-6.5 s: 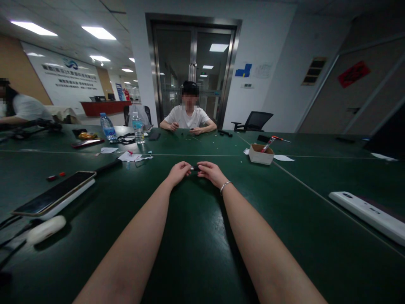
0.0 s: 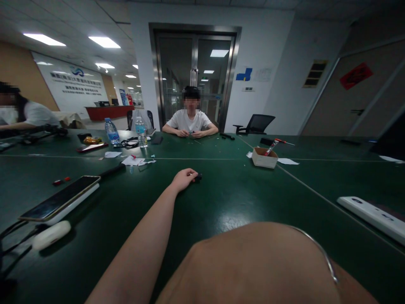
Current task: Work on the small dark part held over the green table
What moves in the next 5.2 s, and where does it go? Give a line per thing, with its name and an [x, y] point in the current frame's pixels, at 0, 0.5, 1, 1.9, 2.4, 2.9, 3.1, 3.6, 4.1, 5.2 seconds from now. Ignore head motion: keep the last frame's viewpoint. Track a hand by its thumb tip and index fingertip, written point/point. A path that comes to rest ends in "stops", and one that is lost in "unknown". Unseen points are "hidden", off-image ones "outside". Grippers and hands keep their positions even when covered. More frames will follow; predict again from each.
left hand: [197, 174]/[197, 176] [197, 174]/[197, 176] [190, 170]/[193, 176] [196, 173]/[196, 172] [196, 172]/[195, 174] [194, 171]/[194, 172] [194, 171]/[194, 171] [195, 172]/[194, 171] [194, 169]/[192, 179] [194, 174]/[195, 172]

